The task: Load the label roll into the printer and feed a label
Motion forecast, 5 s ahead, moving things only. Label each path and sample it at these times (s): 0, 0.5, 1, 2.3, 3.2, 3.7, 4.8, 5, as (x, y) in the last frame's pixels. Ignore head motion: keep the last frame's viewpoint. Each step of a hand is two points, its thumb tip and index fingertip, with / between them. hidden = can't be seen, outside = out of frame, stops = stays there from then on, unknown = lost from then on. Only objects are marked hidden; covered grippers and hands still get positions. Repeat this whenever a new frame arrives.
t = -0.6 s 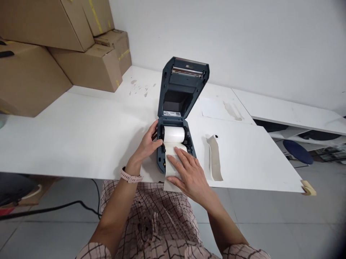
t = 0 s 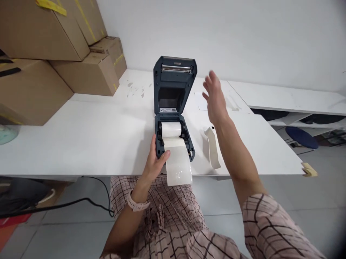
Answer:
dark blue-grey label printer: (172, 119) (179, 133) (174, 135) (174, 138) (175, 137) (174, 137) (172, 121) (173, 120)
left hand: (167, 149)/(154, 132) (142, 149)/(143, 137) (168, 145)/(161, 131) (177, 175)/(169, 183) (159, 157)/(153, 140) (155, 156)/(153, 140) (159, 134)/(160, 123) (159, 135)/(161, 125)
right hand: (213, 80)/(205, 68) (203, 126)/(185, 121) (188, 144)/(186, 132) (178, 139)/(188, 121) (178, 139)/(188, 122) (178, 139)/(189, 122) (180, 84)/(189, 72) (170, 114)/(166, 99)

